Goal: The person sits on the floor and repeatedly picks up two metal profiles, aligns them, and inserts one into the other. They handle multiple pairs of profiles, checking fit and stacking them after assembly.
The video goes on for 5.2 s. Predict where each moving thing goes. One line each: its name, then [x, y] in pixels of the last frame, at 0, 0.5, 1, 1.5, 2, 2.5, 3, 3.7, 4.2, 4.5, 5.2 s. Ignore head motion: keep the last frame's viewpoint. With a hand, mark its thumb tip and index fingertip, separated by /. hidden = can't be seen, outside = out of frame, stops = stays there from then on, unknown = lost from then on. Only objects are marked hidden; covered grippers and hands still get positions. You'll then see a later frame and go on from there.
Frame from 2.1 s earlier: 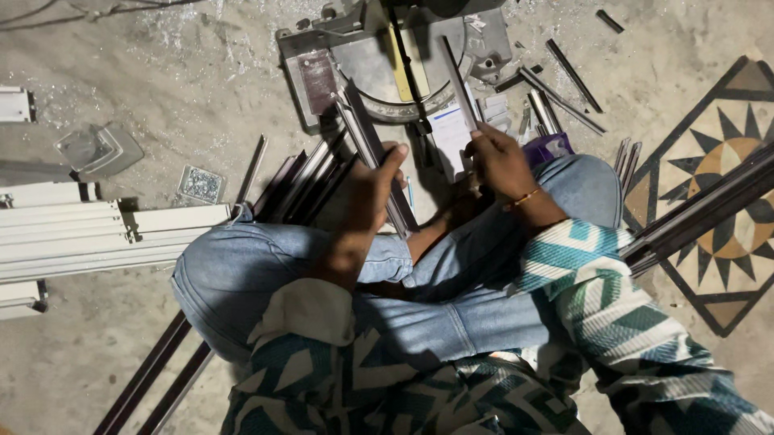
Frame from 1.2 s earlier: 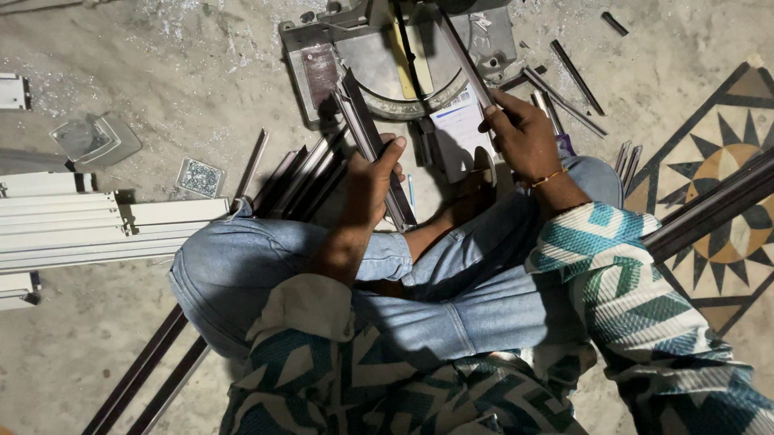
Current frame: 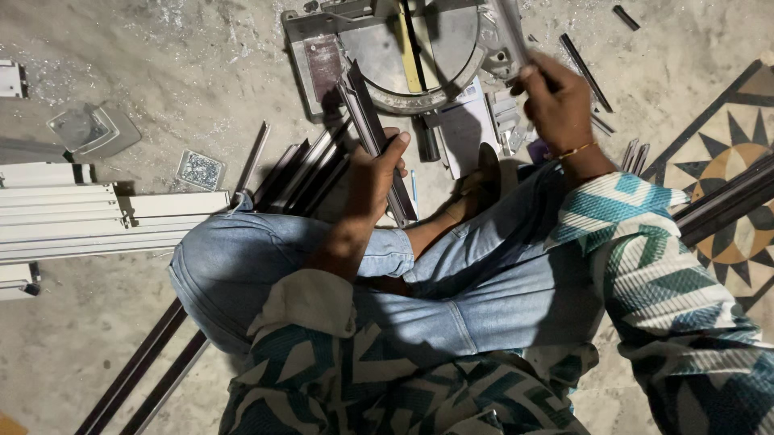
bundle of dark metal profiles: [376, 144] [376, 142] [381, 145] [390, 155] [183, 130] [183, 125] [123, 152] [305, 146] [376, 146] [377, 144] [376, 137]
slim mitred metal strip: [515, 42] [500, 105] [466, 117] [400, 149] hidden hidden hidden hidden hidden hidden hidden
slim mitred metal strip: hidden hidden hidden hidden [324, 177] [348, 198] [328, 197] [428, 148] [428, 167] [445, 149] [475, 56]
left hand: [408, 135]/[403, 134] [390, 134]/[399, 132] [397, 137]/[409, 135] [405, 140]/[414, 131] [178, 105]/[186, 101] [166, 96]/[187, 85] [96, 126]/[122, 107] [315, 123]/[323, 131] [409, 138]/[399, 135] [411, 134]/[406, 133] [407, 129]/[403, 129]
right hand: [526, 68]/[521, 50] [511, 152]/[506, 138] [483, 171]/[474, 147] [422, 188]/[423, 168] [348, 174]/[337, 142] [376, 180]/[364, 174] [340, 201]/[331, 181] [456, 172]/[455, 164] [447, 210]/[438, 184] [464, 180]/[456, 162] [497, 99]/[494, 81]

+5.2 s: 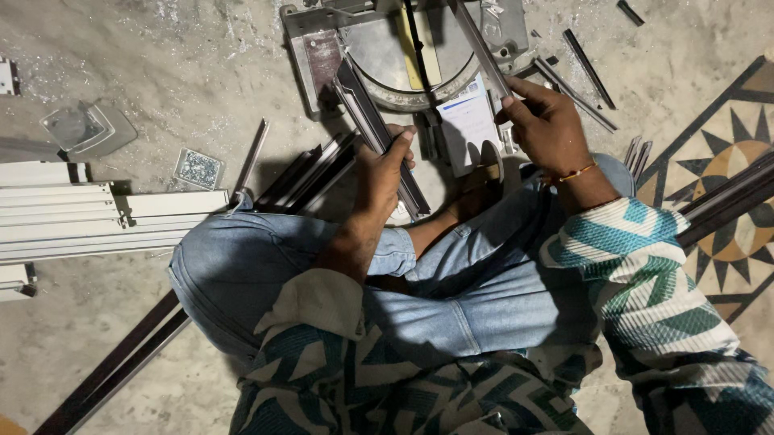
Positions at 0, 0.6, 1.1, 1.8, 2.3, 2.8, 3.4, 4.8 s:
bundle of dark metal profiles: [380, 138] [379, 135] [380, 135] [384, 137] [387, 137] [387, 136] [387, 135] [357, 127]
slim mitred metal strip: [483, 54] [489, 46] [494, 42] [508, 75] [498, 73] [495, 72] [493, 70] [458, 144]
left hand: [412, 130]/[407, 130] [411, 132]/[409, 132] [414, 128]/[410, 129] [414, 132]/[406, 128] [416, 131]/[411, 129] [418, 132]/[415, 129] [418, 131]/[414, 127] [392, 123]/[386, 114]
right hand: [505, 99]/[501, 80] [507, 87]/[507, 68] [513, 78]/[512, 57] [513, 127]/[509, 108] [503, 129]/[499, 106] [500, 127]/[497, 104] [500, 124]/[495, 103] [475, 197]/[477, 163]

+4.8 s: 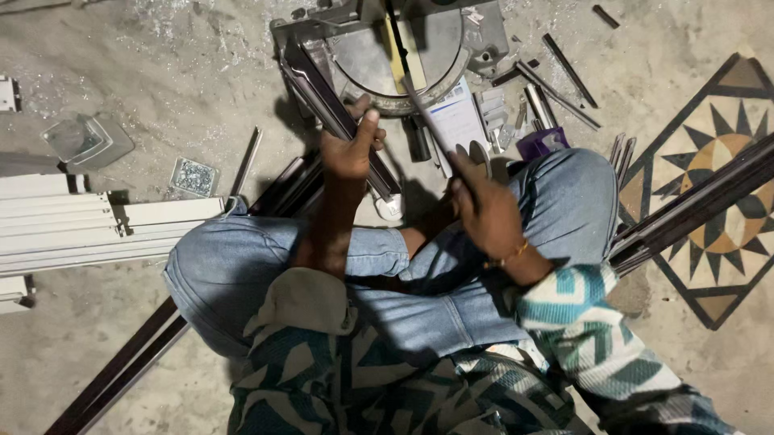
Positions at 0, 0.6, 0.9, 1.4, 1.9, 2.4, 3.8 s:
slim mitred metal strip: [435, 133] [454, 62] [452, 63] [438, 64] [425, 62] [417, 62] [371, 119]
right hand: [455, 184]/[454, 151] [468, 119]/[471, 81] [467, 116]/[470, 80] [444, 124]/[454, 89] [425, 124]/[436, 86] [409, 119]/[424, 83] [397, 180]/[404, 148]

